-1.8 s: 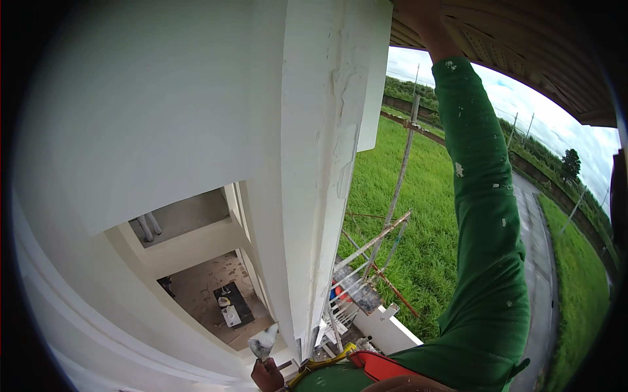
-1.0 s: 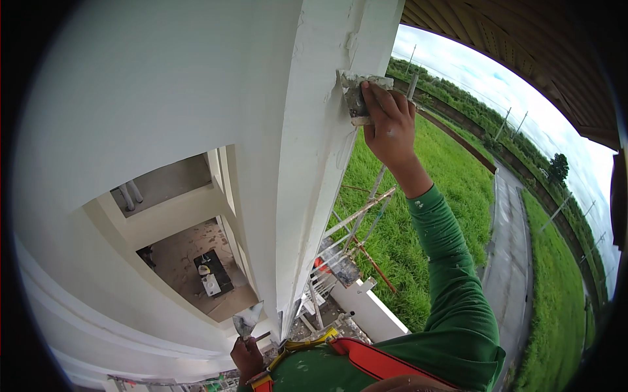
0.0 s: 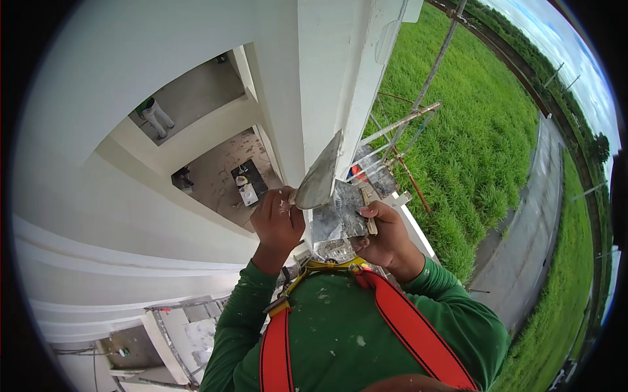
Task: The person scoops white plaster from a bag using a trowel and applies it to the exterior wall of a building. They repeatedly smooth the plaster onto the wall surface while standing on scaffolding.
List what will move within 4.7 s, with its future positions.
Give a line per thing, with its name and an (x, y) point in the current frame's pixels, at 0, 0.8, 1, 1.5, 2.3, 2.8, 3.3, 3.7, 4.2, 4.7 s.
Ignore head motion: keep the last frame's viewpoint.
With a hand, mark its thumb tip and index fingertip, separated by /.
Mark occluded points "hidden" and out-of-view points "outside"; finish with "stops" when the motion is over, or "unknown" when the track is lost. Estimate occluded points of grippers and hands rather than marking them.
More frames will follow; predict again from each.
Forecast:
triangular putty knife: (320, 178) (293, 190) (320, 206) (282, 237) (279, 245) (277, 245) (272, 254) (265, 253) (257, 244) (252, 250)
rectangular steel scraper: (341, 212) (342, 199) (373, 166) (415, 7) (406, 9) (389, 22) (390, 46) (407, 52) hidden outside
left hand: (294, 203)/(290, 195) (291, 213)/(286, 210) (284, 225)/(285, 214) (276, 256)/(273, 254) (280, 266)/(275, 265) (279, 268)/(274, 269) (277, 274)/(272, 274) (273, 275)/(269, 276) (268, 263)/(268, 266) (264, 268)/(264, 272)
right hand: (368, 205)/(350, 196) (360, 203)/(345, 189) (395, 167)/(379, 151) (430, 12)/outside (419, 11)/(401, 4) (396, 37)/(379, 36) (397, 61)/(381, 60) (416, 60)/(398, 58) unknown

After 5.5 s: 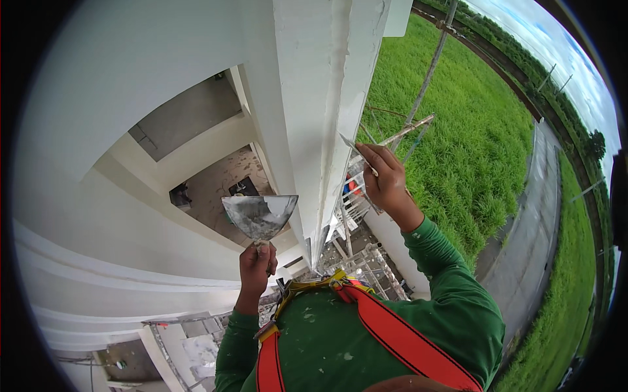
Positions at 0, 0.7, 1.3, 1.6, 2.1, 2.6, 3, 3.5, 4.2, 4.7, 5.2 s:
triangular putty knife: (260, 217) (327, 262) (272, 254) (261, 244) (267, 244) (255, 259) (253, 265) (268, 256) (268, 261) (272, 264) (273, 254)
rectangular steel scraper: (357, 157) (371, 212) (329, 196) (301, 223) (340, 166) (403, 5) (417, 41) outside (369, 74) (354, 130) outside
left hand: (264, 246)/(271, 255) (282, 266)/(283, 257) (257, 269)/(255, 261) (267, 271)/(277, 283) (254, 264)/(252, 255) (257, 279)/(254, 279) (258, 283)/(255, 284) (268, 277)/(265, 277) (267, 282)/(264, 283) (270, 285)/(266, 285) (273, 277)/(269, 277)
right hand: (368, 166)/(363, 143) (382, 206)/(359, 193) (350, 196)/(332, 184) (312, 233)/(312, 224) (366, 171)/(357, 159) (403, 26)/outside (417, 58)/(414, 29) unknown

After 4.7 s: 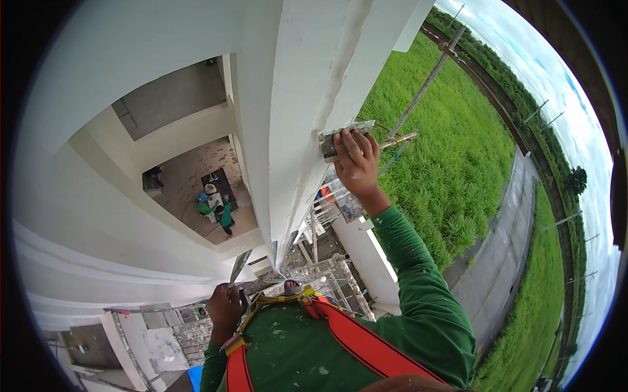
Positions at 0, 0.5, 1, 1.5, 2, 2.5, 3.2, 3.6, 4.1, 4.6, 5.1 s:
triangular putty knife: (238, 267) (240, 257) (229, 264) (234, 246) (257, 188) (207, 233) (204, 239) (210, 230) (212, 212) (208, 227) (212, 231)
rectangular steel scraper: (341, 140) outside (410, 7) (333, 150) (309, 197) (329, 160) (395, 53) (425, 4) (353, 97) outside (364, 41)
left hand: (235, 289)/(231, 287) (238, 280)/(234, 279) (229, 286)/(226, 286) (235, 270)/(232, 275) (260, 234)/(273, 245) (219, 265)/(231, 275) (214, 269)/(226, 278) (218, 264)/(231, 274) (218, 256)/(236, 265) (213, 263)/(230, 272) (218, 267)/(232, 275)

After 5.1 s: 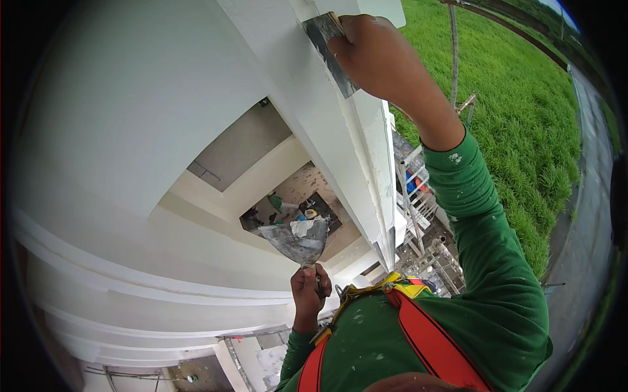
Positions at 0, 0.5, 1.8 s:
triangular putty knife: (298, 240) (300, 243) (284, 227)
rectangular steel scraper: (332, 52) (347, 100) outside
left hand: (307, 268)/(322, 273) (307, 270)/(322, 276) (286, 254)/(307, 260)
right hand: (334, 41)/(354, 46) (358, 107)/(366, 109) outside

